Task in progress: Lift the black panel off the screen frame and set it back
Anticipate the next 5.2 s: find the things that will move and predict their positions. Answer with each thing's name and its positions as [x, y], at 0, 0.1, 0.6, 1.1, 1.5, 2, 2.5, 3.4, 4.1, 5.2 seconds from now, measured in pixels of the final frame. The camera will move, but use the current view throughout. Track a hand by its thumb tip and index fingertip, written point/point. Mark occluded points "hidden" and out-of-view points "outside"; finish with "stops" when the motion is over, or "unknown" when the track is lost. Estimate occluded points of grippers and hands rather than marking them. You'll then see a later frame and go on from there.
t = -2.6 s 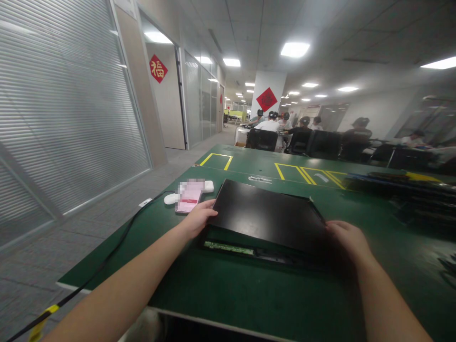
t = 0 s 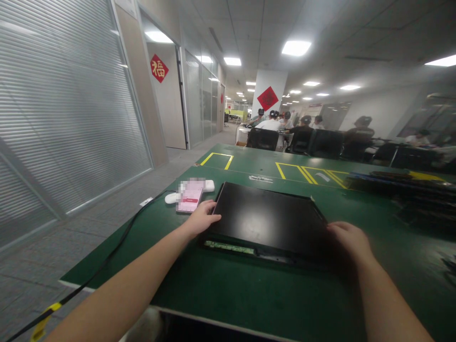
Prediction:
left hand: [221, 217]/[224, 208] [221, 219]/[223, 210] [221, 221]/[220, 212] [222, 223]/[225, 208] [219, 241]/[229, 221] [220, 240]/[231, 228] [221, 239]/[231, 227] [211, 215]/[218, 212] [209, 216]/[219, 212] unknown
right hand: [331, 227]/[328, 228] [331, 227]/[328, 228] [330, 227]/[328, 228] [331, 227]/[328, 229] [331, 227]/[328, 228] [330, 226]/[328, 228] [329, 226]/[325, 226] [312, 230]/[305, 223] [325, 225]/[320, 222] [325, 229]/[323, 228]

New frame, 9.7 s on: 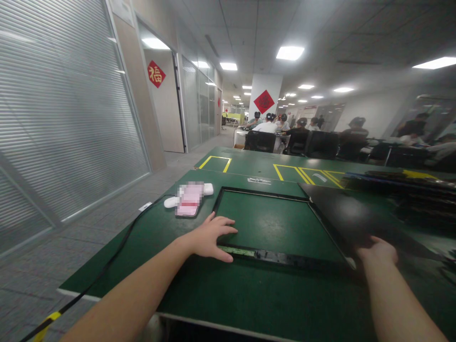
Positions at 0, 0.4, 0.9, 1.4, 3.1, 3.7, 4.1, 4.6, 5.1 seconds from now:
flat black panel: [360, 222] [359, 222] [359, 222] [359, 220] [266, 207] [267, 211] [269, 214] [269, 217] [269, 218]
right hand: [368, 240]/[376, 236] [360, 237]/[370, 232] [361, 238]/[371, 233] [363, 234]/[371, 230] [321, 225]/[317, 221] [334, 220]/[331, 219] [333, 220]/[332, 221] [331, 222]/[329, 224] [330, 225]/[327, 225]

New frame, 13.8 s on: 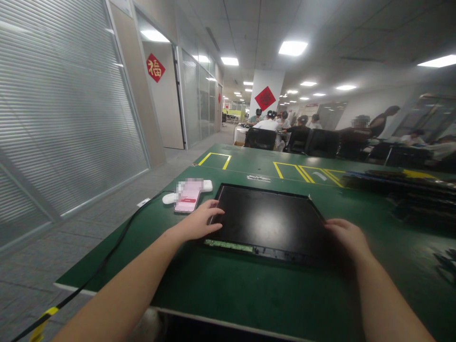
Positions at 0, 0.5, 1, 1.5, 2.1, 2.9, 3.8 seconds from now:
left hand: [221, 227]/[225, 216] [212, 220]/[221, 209] [210, 219]/[220, 211] [213, 212]/[221, 200] [222, 214]/[216, 199] [225, 213]/[223, 198] [224, 208]/[222, 190]

